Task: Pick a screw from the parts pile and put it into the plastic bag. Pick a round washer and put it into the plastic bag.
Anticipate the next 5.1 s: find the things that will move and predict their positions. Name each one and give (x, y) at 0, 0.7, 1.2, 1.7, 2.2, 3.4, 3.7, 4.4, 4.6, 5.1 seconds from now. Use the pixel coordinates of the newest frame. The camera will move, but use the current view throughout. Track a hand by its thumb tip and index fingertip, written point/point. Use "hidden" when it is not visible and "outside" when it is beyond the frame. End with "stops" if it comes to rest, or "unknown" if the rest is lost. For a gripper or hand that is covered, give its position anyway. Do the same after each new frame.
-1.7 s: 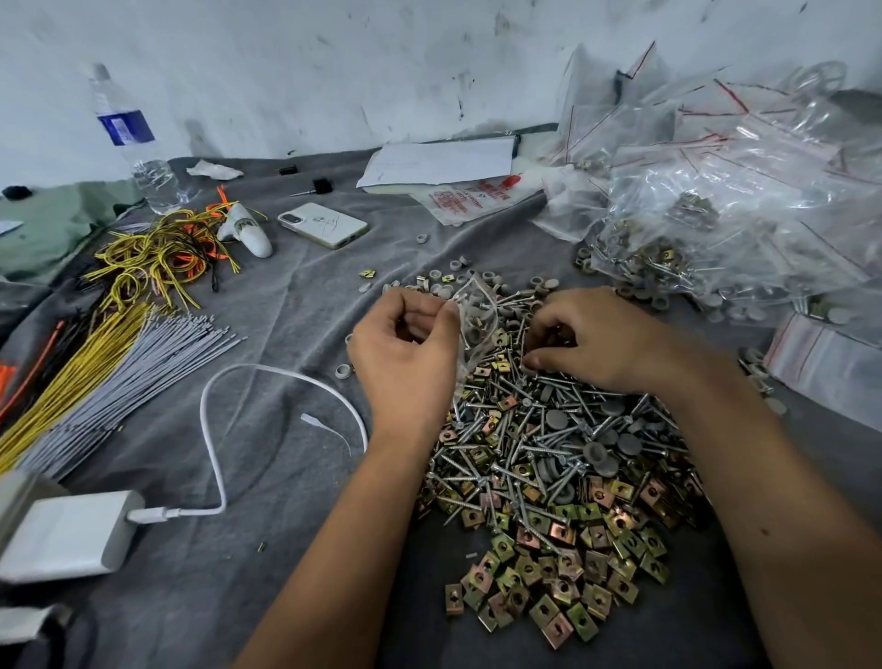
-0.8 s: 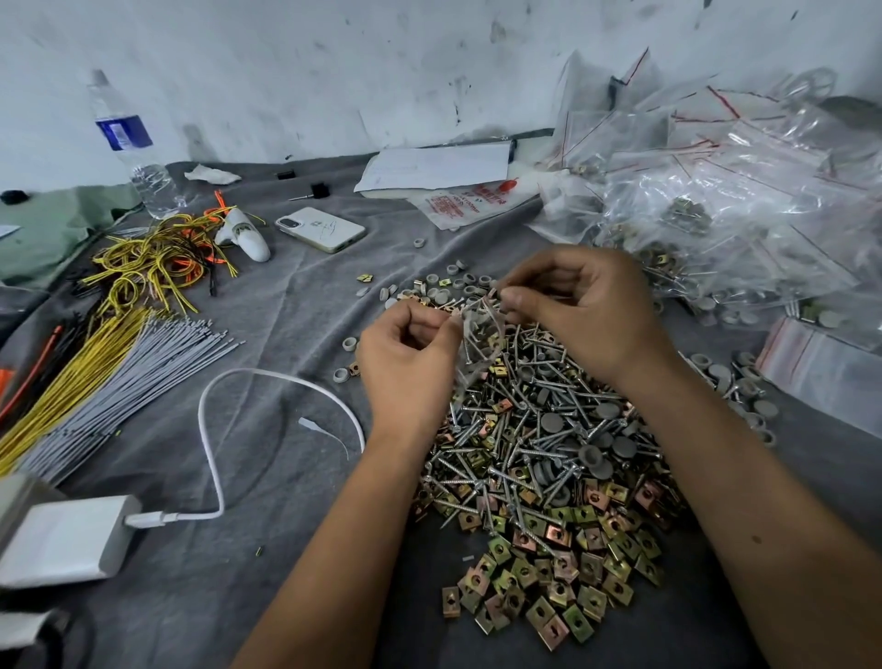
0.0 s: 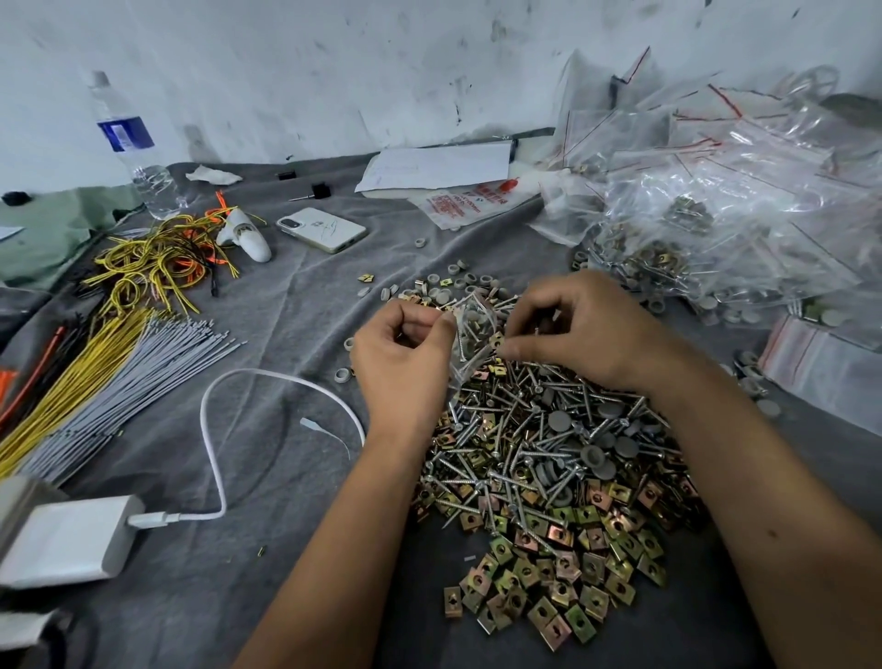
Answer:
small clear zip bag: (471, 338) (476, 343) (473, 339) (470, 338) (475, 346) (467, 338) (467, 340) (415, 315) (411, 314) (386, 309)
left hand: (445, 315)/(446, 325) (451, 318)/(449, 328) (446, 316)/(446, 324) (443, 315)/(444, 325) (455, 314)/(451, 324) (441, 313)/(439, 325) (441, 315)/(438, 323) (381, 300)/(382, 308) (377, 298)/(379, 308) (352, 301)/(354, 308)
right hand: (495, 353)/(505, 341) (518, 290)/(523, 285) (503, 363)/(523, 349) (517, 329)/(538, 309) (483, 319)/(503, 306) (514, 291)/(514, 284) (493, 318)/(474, 290) (505, 324)/(504, 318) (504, 312)/(503, 312) (443, 365)/(437, 339)

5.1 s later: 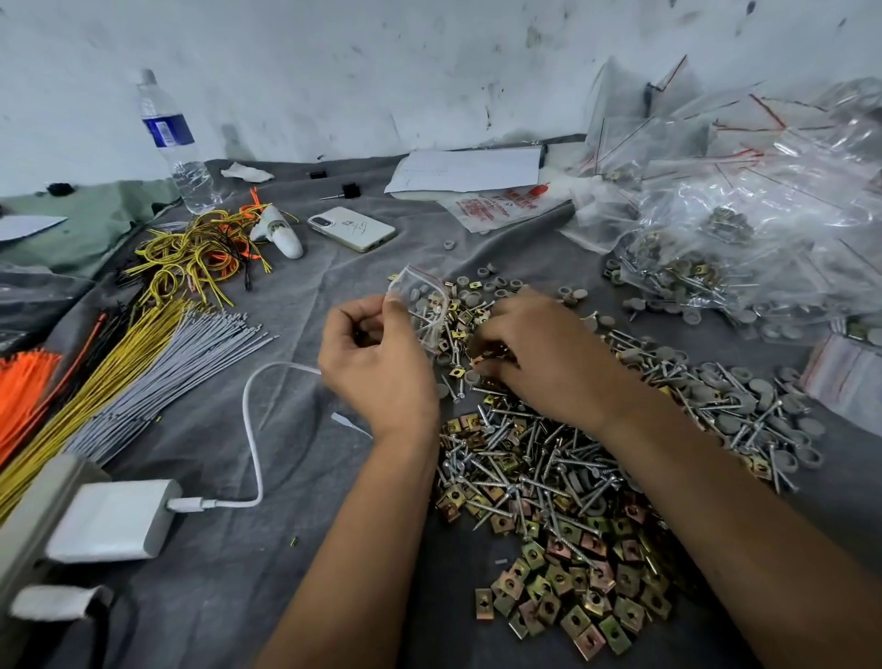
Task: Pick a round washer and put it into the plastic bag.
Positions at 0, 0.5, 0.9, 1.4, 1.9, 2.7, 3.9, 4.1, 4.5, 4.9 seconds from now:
small clear zip bag: (422, 309) (420, 307) (459, 321) (416, 310) (394, 306) (403, 306) (401, 306) (401, 307) (404, 307) (459, 316)
left hand: (389, 300)/(392, 307) (387, 301)/(390, 307) (431, 301)/(431, 309) (380, 305)/(384, 309) (358, 302)/(363, 311) (376, 300)/(381, 309) (369, 302)/(373, 311) (369, 302)/(374, 309) (370, 301)/(376, 311) (431, 299)/(433, 309)
right hand: (475, 367)/(469, 341) (484, 337)/(481, 325) (464, 307)/(466, 289) (470, 325)/(449, 300) (454, 335)/(451, 325) (410, 301)/(417, 293) (485, 325)/(483, 323) (474, 325)/(469, 315) (466, 340)/(459, 323) (474, 314)/(471, 302)

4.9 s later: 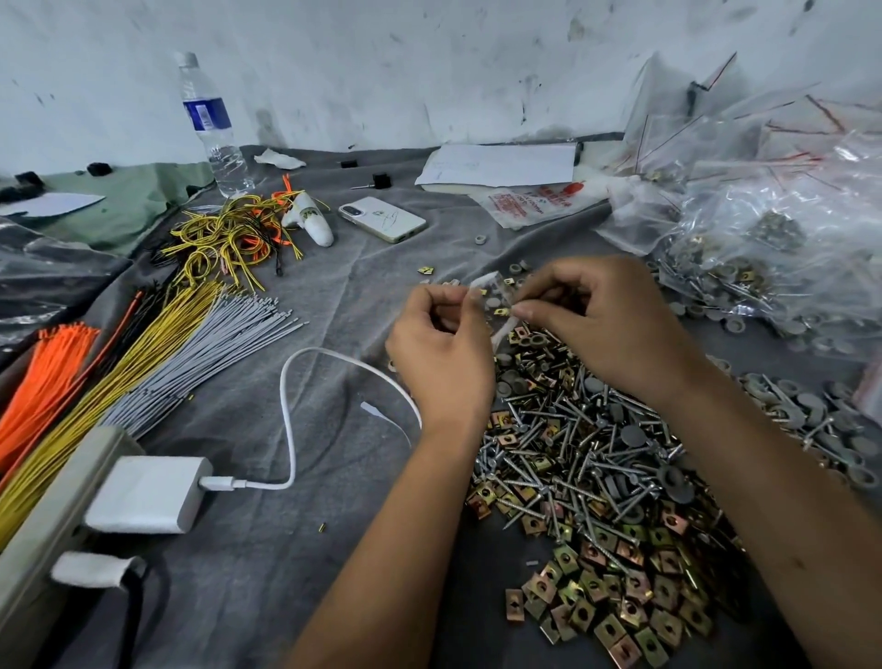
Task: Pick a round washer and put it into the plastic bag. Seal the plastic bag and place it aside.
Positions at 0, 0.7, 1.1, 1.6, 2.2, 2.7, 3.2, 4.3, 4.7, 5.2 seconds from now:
small clear zip bag: (496, 310) (498, 327) (462, 304) (464, 308) (465, 305) (483, 303) (540, 276) (605, 296) (614, 309) (576, 338)
left hand: (469, 292)/(471, 302) (476, 304)/(476, 311) (429, 291)/(431, 300) (431, 294)/(434, 302) (433, 292)/(439, 301) (451, 290)/(457, 300) (441, 265)/(508, 268) (560, 352)/(554, 343) (544, 362)/(568, 337) (510, 303)/(515, 317)
right hand: (513, 309)/(511, 297) (520, 310)/(520, 292) (534, 303)/(530, 287) (491, 331)/(479, 319) (490, 309)/(501, 290) (488, 339)/(485, 329) (551, 216)/(545, 210) (620, 264)/(616, 263) (645, 244)/(625, 260) (600, 293)/(583, 314)

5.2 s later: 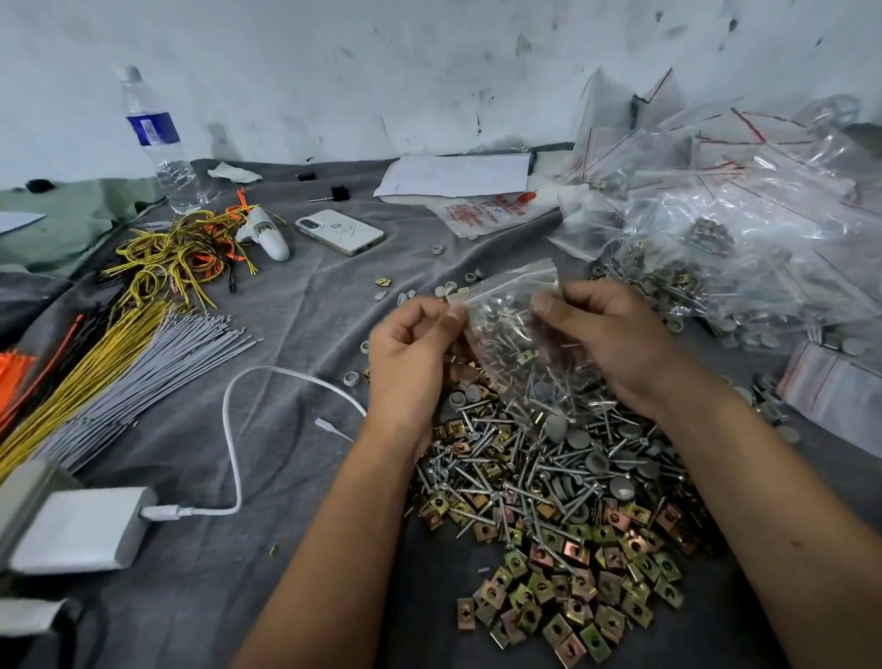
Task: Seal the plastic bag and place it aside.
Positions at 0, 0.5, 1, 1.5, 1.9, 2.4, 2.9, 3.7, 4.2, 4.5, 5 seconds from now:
small clear zip bag: (521, 345) (518, 368) (517, 372) (509, 368) (534, 379) (528, 383) (530, 379) (539, 367) (537, 368) stops
left hand: (458, 314)/(462, 327) (490, 304)/(465, 309) (504, 320)/(476, 328) (474, 307)/(471, 323) (507, 339)/(506, 335) (506, 346)/(486, 325) (496, 341)/(495, 345) (486, 333)/(480, 344) (485, 330)/(486, 331) (492, 324)/(489, 330) (481, 309)/(482, 318)
right hand: (540, 301)/(527, 322) (508, 355)/(506, 346) (505, 359)/(497, 342) (509, 345)/(507, 348) (515, 325)/(513, 315) (505, 336)/(504, 328) (525, 321)/(526, 316) (543, 300)/(540, 294) (540, 306)/(541, 301) (537, 314)/(538, 309) (539, 314)/(534, 309)

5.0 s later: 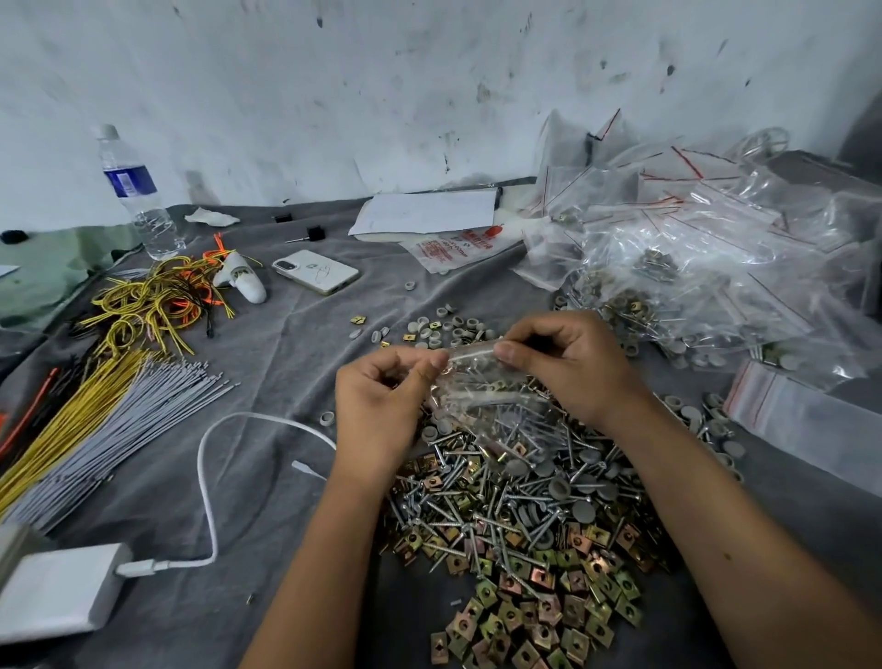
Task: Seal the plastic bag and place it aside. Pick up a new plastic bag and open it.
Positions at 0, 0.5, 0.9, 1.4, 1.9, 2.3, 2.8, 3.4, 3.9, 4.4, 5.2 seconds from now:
small clear zip bag: (493, 400) (571, 264) hidden hidden hidden hidden hidden hidden hidden hidden hidden
small clear zip bag: hidden hidden hidden (820, 431) (831, 427) outside (759, 239) (436, 322) (450, 336) (446, 336) (468, 342)
left hand: (444, 349)/(447, 356) (503, 215)/(512, 257) (715, 367)/(705, 378) (761, 376)/(758, 389) (744, 384)/(738, 346) (818, 437)/(827, 428) (679, 277)/(781, 309) (404, 354)/(399, 348) (465, 343)/(464, 355) (467, 359)/(471, 369) (453, 362)/(463, 368)
right hand: (498, 351)/(493, 346) (616, 207)/(616, 221) (743, 428)/(782, 414) (785, 429)/(827, 443) (824, 397)/(814, 411) outside (833, 282)/(838, 301) (490, 338)/(481, 339) (469, 370)/(490, 378) (473, 352)/(479, 372) (478, 354)/(482, 373)

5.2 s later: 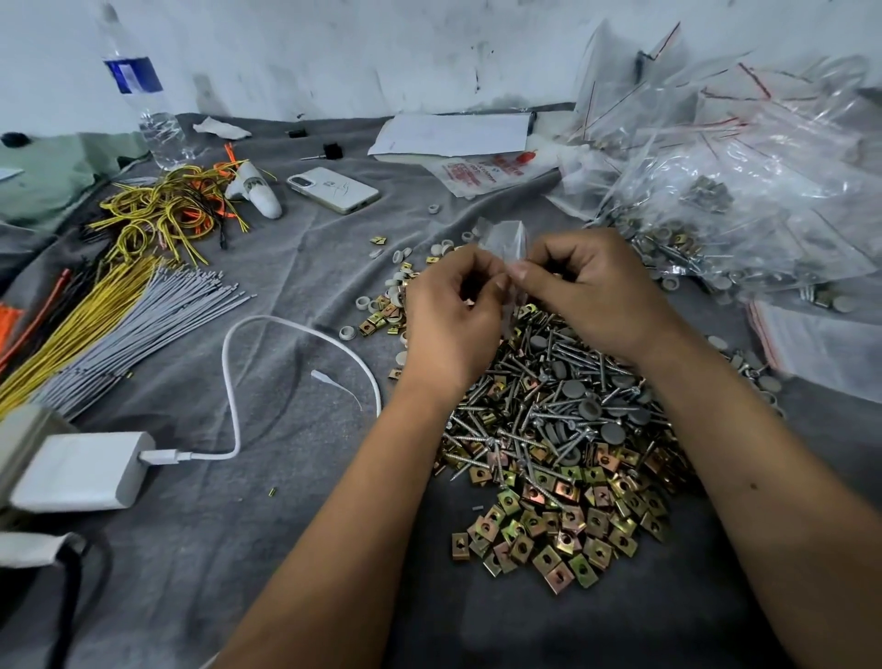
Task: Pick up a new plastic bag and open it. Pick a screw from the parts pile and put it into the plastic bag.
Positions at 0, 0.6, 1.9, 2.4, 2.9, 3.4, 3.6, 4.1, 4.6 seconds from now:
small clear zip bag: (503, 255) (494, 248) (471, 293) (497, 291) (487, 281) (474, 291) (487, 291) (499, 292) (506, 285)
silver screw: hidden hidden hidden hidden hidden (560, 284) (527, 270) hidden hidden
silver screw: hidden hidden hidden hidden hidden hidden hidden (530, 269) (512, 284)
left hand: (484, 279)/(495, 283) (479, 280)/(465, 266) (462, 303)/(470, 313) (486, 291)/(494, 297) (466, 280)/(476, 279) (456, 277)/(460, 279) (472, 281)/(476, 285) (479, 288)/(488, 293) (491, 286)/(496, 294)
right hand: (514, 267)/(516, 288) (508, 273)/(527, 278) (546, 293)/(552, 298) (510, 302)/(511, 294) (532, 303)/(548, 295) (528, 302)/(541, 298) (532, 279)/(531, 268) (545, 268)/(550, 265) (516, 285)/(525, 274)

